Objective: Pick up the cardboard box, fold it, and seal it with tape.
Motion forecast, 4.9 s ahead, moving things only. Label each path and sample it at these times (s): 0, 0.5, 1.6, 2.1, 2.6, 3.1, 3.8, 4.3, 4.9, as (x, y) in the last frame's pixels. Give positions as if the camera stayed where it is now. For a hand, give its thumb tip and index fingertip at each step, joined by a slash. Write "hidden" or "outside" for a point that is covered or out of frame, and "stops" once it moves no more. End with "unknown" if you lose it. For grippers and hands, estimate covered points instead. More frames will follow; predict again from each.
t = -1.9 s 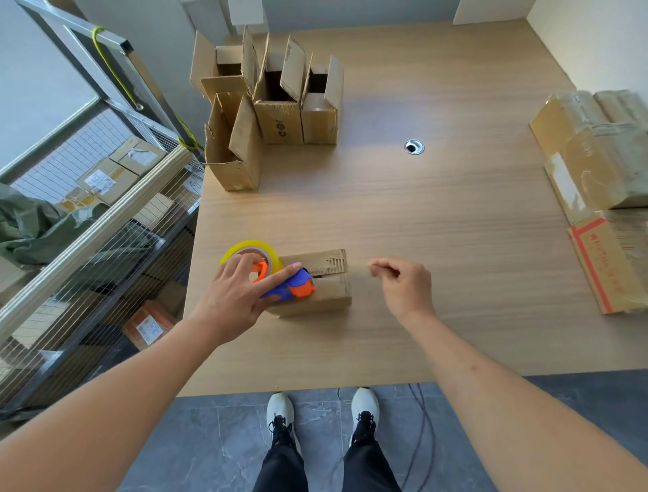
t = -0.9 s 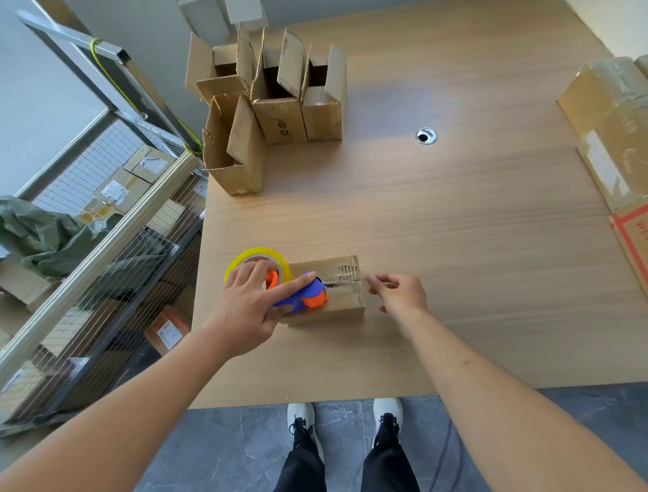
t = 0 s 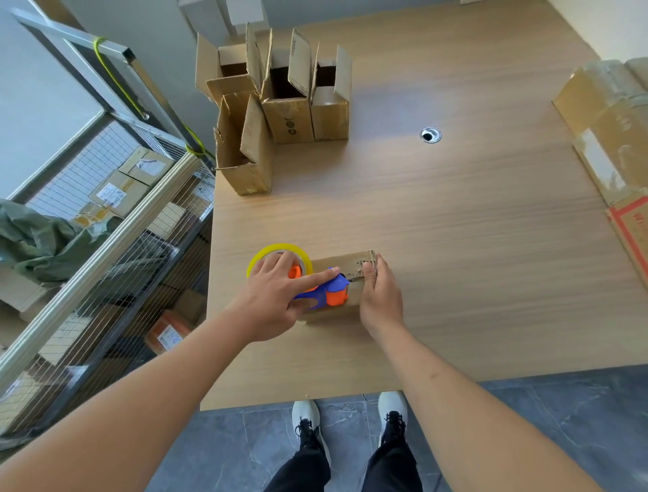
small brown cardboard box: (339, 285) (325, 290) (319, 286) (323, 286) (315, 276) stops
blue and orange tape dispenser with yellow roll: (297, 278) (222, 315) (244, 335) (239, 325) (243, 308) (258, 312) (259, 342) (264, 334) (260, 338)
left hand: (313, 293)/(335, 262) (235, 301)/(256, 289) (254, 316)/(268, 302) (242, 307)/(254, 289) (243, 325)/(253, 283) (256, 327)/(270, 279) (266, 324)/(285, 298) (271, 314)/(292, 292) (262, 323)/(281, 297)
right hand: (369, 262)/(378, 254) (364, 257)/(367, 253) (277, 294)/(328, 245) (283, 303)/(328, 247) (333, 302)/(285, 260) (289, 294)/(287, 291) (365, 302)/(363, 305) (359, 293)/(356, 289) (315, 299)/(318, 266)

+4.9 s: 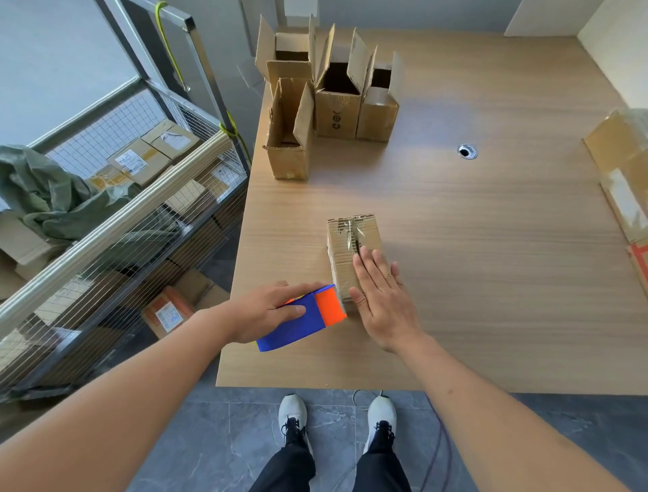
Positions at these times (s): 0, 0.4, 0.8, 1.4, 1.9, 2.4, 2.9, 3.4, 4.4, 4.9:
small brown cardboard box: (356, 261) (355, 262) (355, 261) (369, 267) (354, 255) stops
blue and orange tape dispenser with yellow roll: (299, 318) (280, 318) (271, 313) (281, 277) (290, 280) (294, 277) (312, 272) (327, 271) (333, 267) (280, 299)
left hand: (302, 303)/(325, 280) (293, 300)/(312, 281) (284, 290)/(295, 279) (279, 278)/(296, 237) (285, 293)/(307, 252) (287, 292)/(313, 252) (301, 286)/(334, 246) (313, 286)/(348, 247) (323, 280)/(361, 234) (287, 284)/(316, 265)
right hand: (357, 287)/(360, 256) (341, 295)/(359, 254) (338, 294)/(358, 253) (392, 272)/(373, 259) (350, 299)/(334, 254) (328, 265)/(317, 258) (346, 266)/(343, 262) (360, 272)/(357, 260) (371, 254)/(366, 246) (384, 284)/(381, 286)

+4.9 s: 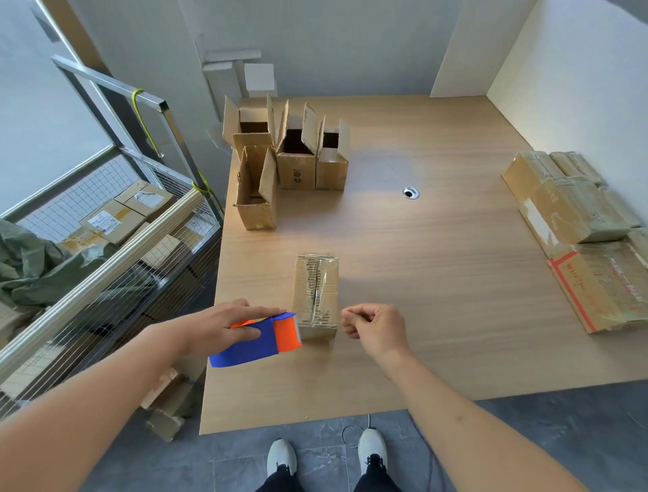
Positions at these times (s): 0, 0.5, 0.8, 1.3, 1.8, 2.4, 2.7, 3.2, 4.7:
small brown cardboard box: (316, 295) (316, 295) (316, 295) (325, 291) (323, 291) (324, 292) stops
blue and orange tape dispenser with yellow roll: (255, 339) (249, 327) (252, 326) (280, 337) (265, 345) (249, 346) (264, 326) (267, 325) (259, 330)
left hand: (260, 325)/(284, 305) (261, 312)/(282, 301) (262, 312)/(284, 302) (282, 324)/(302, 307) (270, 328)/(288, 314) (264, 322)/(272, 325) (273, 321)/(277, 294) (281, 320)/(281, 296) (315, 337)/(316, 307)
right hand: (346, 316)/(342, 317) (338, 321)/(337, 319) (338, 318)/(353, 298) (323, 308)/(330, 279) (319, 309)/(322, 281) (316, 313)/(321, 281) (308, 320)/(320, 280) (310, 321)/(320, 282) (336, 324)/(332, 284)

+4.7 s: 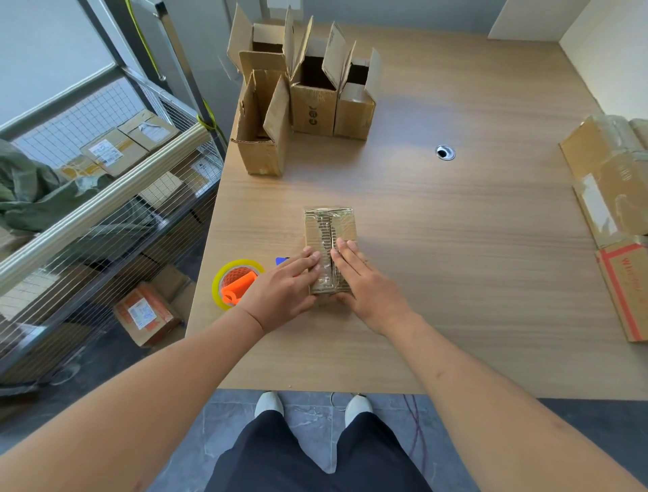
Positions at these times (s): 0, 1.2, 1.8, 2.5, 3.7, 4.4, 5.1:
small brown cardboard box: (330, 252) (337, 251) (337, 253) (337, 253) (355, 262) (368, 276) (356, 254)
left hand: (308, 303)/(313, 271) (343, 292)/(336, 262) (343, 291)/(336, 263) (343, 291)/(335, 263) (345, 302)/(366, 270) (346, 279)/(354, 255) (346, 296)/(349, 269)
right hand: (335, 292)/(336, 246) (359, 291)/(367, 272) (369, 290)/(369, 267) (364, 290)/(372, 292) (408, 265)/(413, 257) (395, 269)/(397, 251) (373, 268)/(370, 241)

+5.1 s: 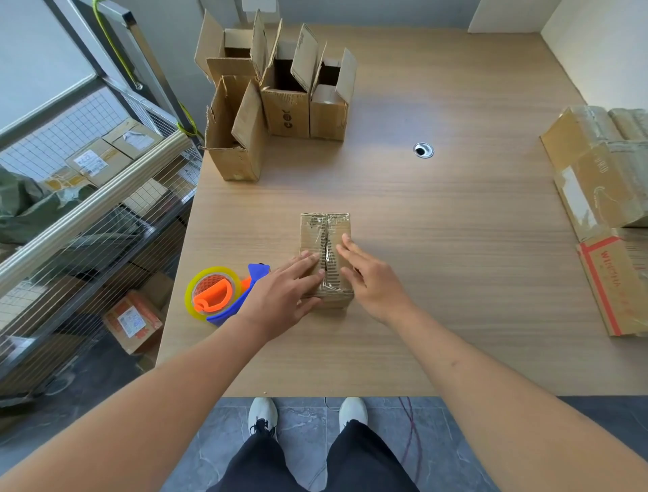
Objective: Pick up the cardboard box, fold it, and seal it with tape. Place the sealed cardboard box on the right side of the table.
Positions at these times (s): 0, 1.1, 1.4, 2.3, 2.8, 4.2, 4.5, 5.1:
small brown cardboard box: (326, 258) (332, 252) (332, 257) (332, 257) (328, 258) (318, 249) (318, 243) (325, 216)
left hand: (316, 300)/(319, 272) (334, 302)/(332, 274) (331, 303)/(334, 266) (330, 301)/(342, 266) (303, 283)/(332, 266) (273, 254)/(279, 223) (279, 249)/(279, 223) (275, 203)/(268, 176)
right hand: (342, 271)/(339, 244) (347, 307)/(369, 264) (369, 301)/(375, 263) (376, 297)/(369, 256) (322, 304)/(363, 254) (294, 274)/(312, 220) (295, 264)/(312, 215) (296, 227)/(324, 171)

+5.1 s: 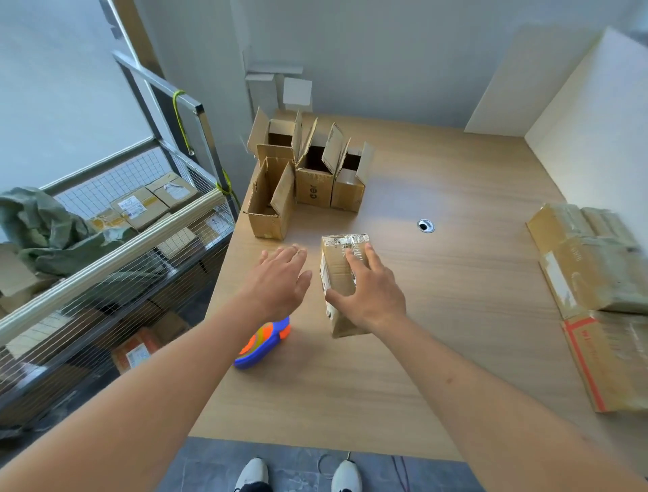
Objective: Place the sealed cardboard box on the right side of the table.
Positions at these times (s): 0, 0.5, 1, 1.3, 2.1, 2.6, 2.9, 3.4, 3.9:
small brown cardboard box: (347, 283) (362, 276) (518, 319) outside outside outside (618, 195) (553, 208) (548, 213)
left hand: (308, 269)/(303, 246) (311, 239)/(318, 204) (443, 255)/(448, 215) (589, 276)/(578, 239) (624, 192)/(615, 173) (578, 183)/(565, 173) (557, 187)/(543, 178) (514, 204)/(505, 196) (510, 210)/(501, 203)
right hand: (324, 290)/(348, 247) (328, 265)/(376, 217) (470, 295)/(539, 245) outside outside (623, 196)/(629, 175) (588, 195)/(595, 176) (533, 210)/(543, 195) (526, 215)/(543, 200)

